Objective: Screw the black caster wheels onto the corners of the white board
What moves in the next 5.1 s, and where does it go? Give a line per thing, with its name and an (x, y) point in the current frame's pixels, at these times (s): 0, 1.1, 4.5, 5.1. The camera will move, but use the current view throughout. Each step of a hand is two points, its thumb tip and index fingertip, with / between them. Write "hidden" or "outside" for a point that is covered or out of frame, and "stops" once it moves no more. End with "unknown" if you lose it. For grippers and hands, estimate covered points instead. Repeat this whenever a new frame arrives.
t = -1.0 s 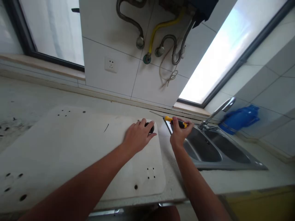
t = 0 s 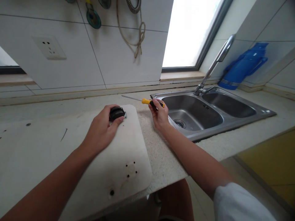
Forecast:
black caster wheel: (117, 114) (119, 112) hidden outside
right hand: (154, 98)/(156, 100) (160, 95)/(162, 99) (159, 100)/(163, 100) (159, 100)/(162, 99)

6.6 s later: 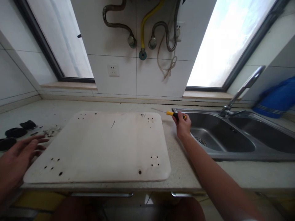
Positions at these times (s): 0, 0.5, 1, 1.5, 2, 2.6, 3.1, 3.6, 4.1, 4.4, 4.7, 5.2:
yellow and black screwdriver: (171, 114) (179, 109) (183, 114) (100, 116) (68, 154) outside (171, 220) (181, 185) (181, 185) (184, 180) (179, 181) (189, 137)
white board: (110, 144) (110, 144) (110, 144) (110, 144) (110, 144) (110, 144) (106, 143) (105, 143) (111, 139) (128, 129) (134, 123) (135, 122)
right hand: (183, 110)/(181, 110) (183, 110)/(184, 113) (172, 111)/(175, 109) (85, 118)/(90, 113) (55, 158)/(54, 146) outside (166, 197)/(167, 183) (173, 171)/(175, 158) (173, 170)/(176, 159) (176, 167)/(183, 155) (169, 169)/(174, 156) (183, 126)/(181, 128)

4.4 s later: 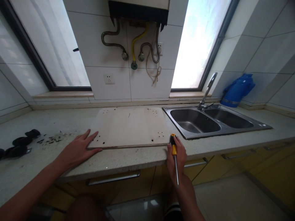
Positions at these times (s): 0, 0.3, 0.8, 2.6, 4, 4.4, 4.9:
yellow and black screwdriver: (175, 152) (172, 154) (176, 125) (172, 118) (170, 117) stops
white board: (129, 126) (133, 121) (133, 121) (125, 136) (122, 135) (121, 137) (127, 136)
left hand: (100, 147)/(97, 132) (110, 139)/(105, 126) (105, 129)/(101, 122) unknown
right hand: (168, 145)/(173, 137) (164, 147)/(167, 140) (171, 117)/(169, 120) (173, 112)/(168, 114) (163, 113)/(164, 113) stops

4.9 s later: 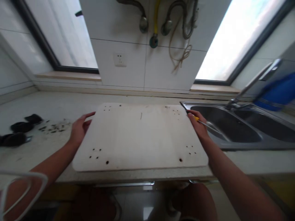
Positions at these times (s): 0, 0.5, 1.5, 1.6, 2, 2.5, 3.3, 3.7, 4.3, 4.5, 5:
black caster wheel: (15, 140) (15, 140) (15, 140) (15, 140) (5, 139) (65, 110) (102, 105) stops
left hand: (89, 114)/(94, 113) (88, 113)/(97, 112) (118, 113)/(112, 104) (90, 106)/(79, 100) (32, 129)/(17, 134) (71, 111)/(66, 103) (106, 109)/(106, 102) (105, 109)/(105, 104) (104, 109)/(107, 100) stops
right hand: (188, 113)/(187, 111) (187, 113)/(187, 112) (189, 115)/(189, 115) (189, 115)/(189, 115) (190, 114)/(190, 114) (190, 113)/(190, 116) stops

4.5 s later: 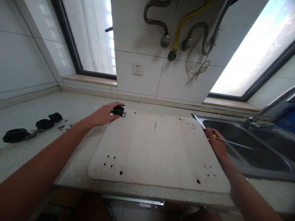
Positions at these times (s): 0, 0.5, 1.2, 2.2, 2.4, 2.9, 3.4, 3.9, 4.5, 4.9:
yellow and black screwdriver: (215, 137) (215, 137) (215, 137) (216, 137) (216, 137) (217, 137) (177, 116) (123, 87) (130, 88) (130, 90)
small screw: hidden hidden hidden hidden hidden hidden (101, 99) (102, 84) (102, 85) (105, 88)
left hand: (121, 115)/(124, 106) (122, 116)/(125, 106) (122, 115)/(125, 106) (127, 118)/(126, 105) (106, 101)/(102, 100) (88, 124)/(82, 121) (99, 102)/(101, 102) (100, 85)/(101, 82) (101, 87)/(100, 83) (103, 88)/(103, 85)

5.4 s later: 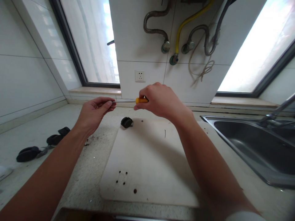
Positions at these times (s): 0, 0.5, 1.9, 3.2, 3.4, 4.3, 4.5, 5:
yellow and black screwdriver: (139, 101) (145, 98) (134, 105) (133, 105) (133, 107) (131, 104) (130, 108) (127, 105)
small screw: (115, 101) (133, 100) (136, 124) (137, 124) (137, 124) (137, 123) (137, 124) hidden
left hand: (114, 102)/(112, 100) (135, 125)/(130, 110) (132, 125)/(129, 115) stops
right hand: (135, 108)/(144, 105) (150, 98)/(148, 93) (128, 98)/(129, 90) (127, 94)/(123, 86) (128, 93)/(122, 83) (121, 93)/(121, 88) (123, 95)/(119, 90) (118, 94)/(120, 91)

